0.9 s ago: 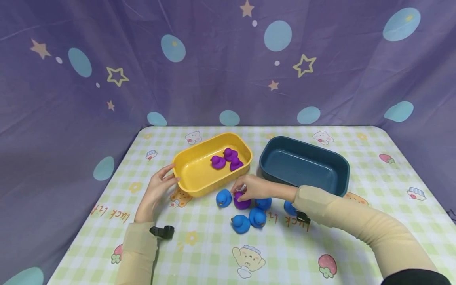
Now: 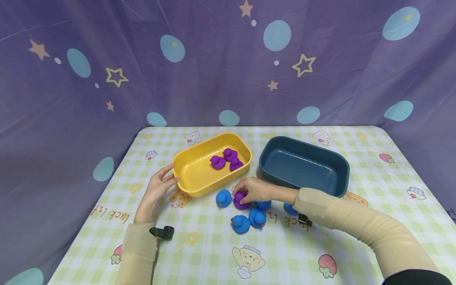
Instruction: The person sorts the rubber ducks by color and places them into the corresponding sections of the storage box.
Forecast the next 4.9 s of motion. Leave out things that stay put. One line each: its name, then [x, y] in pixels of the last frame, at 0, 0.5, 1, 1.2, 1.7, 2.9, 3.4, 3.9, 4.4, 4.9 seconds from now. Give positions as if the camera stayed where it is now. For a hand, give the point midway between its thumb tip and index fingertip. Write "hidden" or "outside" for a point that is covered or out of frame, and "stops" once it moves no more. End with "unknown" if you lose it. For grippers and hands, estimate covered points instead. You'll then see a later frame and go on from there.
purple rubber duck: [242, 201] [242, 200] [240, 198] [239, 197] [238, 190] [226, 172] [221, 166] [219, 164] [220, 165] [221, 168]
right hand: [231, 199] [231, 198] [231, 195] [230, 194] [229, 188] [217, 169] [213, 163] [212, 162] [214, 164] [215, 167]

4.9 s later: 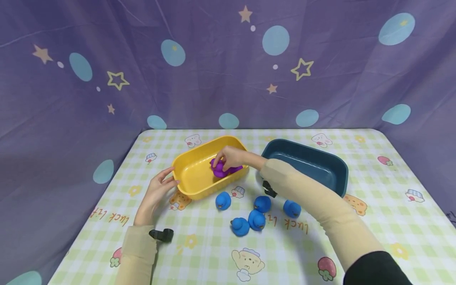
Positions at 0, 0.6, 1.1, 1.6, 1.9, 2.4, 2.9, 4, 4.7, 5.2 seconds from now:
purple rubber duck: [220, 170] [217, 174] [213, 177] stops
left hand: [172, 173] [172, 172] [172, 174] [172, 173] [172, 173] [172, 173] [172, 173] [184, 169] [212, 185] [218, 196]
right hand: [214, 169] [211, 172] [205, 176] [203, 177] [204, 174] [209, 169] [220, 168] [295, 162] [328, 164] [340, 167]

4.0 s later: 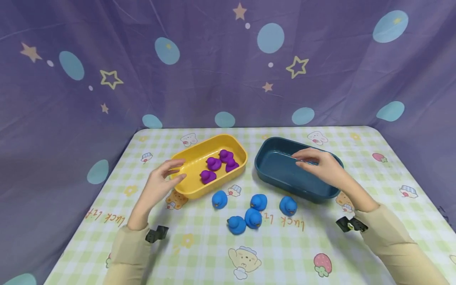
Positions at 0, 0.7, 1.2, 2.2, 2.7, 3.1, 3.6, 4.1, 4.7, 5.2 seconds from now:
blue rubber duck: [219, 199] [219, 199] [219, 199] [220, 199] [220, 199] [221, 201] [227, 196] [235, 187] [244, 174] [257, 164]
left hand: [180, 169] [207, 185] [214, 195] [216, 202] [216, 202] [217, 201] [224, 196] [231, 188] [242, 174] [254, 163]
right hand: [290, 160] [323, 162] [335, 165] [336, 169] stops

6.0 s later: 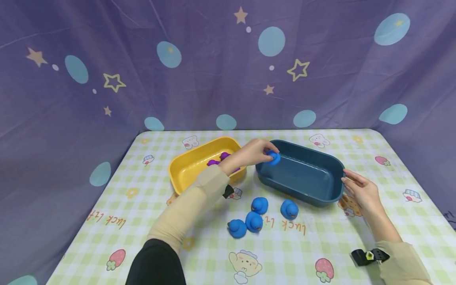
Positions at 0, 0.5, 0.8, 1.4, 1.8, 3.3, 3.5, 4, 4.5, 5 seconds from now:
left hand: [271, 155] [276, 153] [277, 153] [276, 154] [276, 156] [276, 158] [277, 156] [278, 160] [276, 166] [272, 179]

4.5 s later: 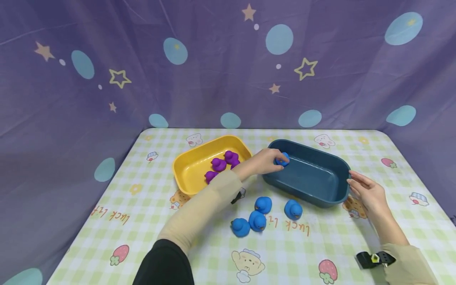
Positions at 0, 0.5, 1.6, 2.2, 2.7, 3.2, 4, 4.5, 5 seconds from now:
blue rubber duck: [263, 204] [263, 204] [263, 204] [264, 204] [264, 204] [263, 204] [267, 198] [270, 191] [278, 182]
left hand: [281, 166] [277, 178] [261, 202] [261, 205] [261, 207] [261, 207] [263, 199] [266, 192] [274, 182]

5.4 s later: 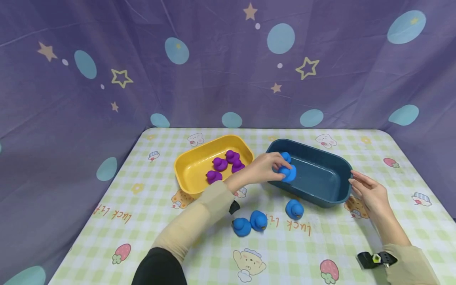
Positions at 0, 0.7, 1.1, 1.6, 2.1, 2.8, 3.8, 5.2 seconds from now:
blue rubber duck: [287, 173] [297, 162] [299, 161] [300, 162] [298, 163] stops
left hand: [283, 173] [292, 161] [296, 159] [298, 160] [296, 161] [296, 163] [297, 164] [296, 172]

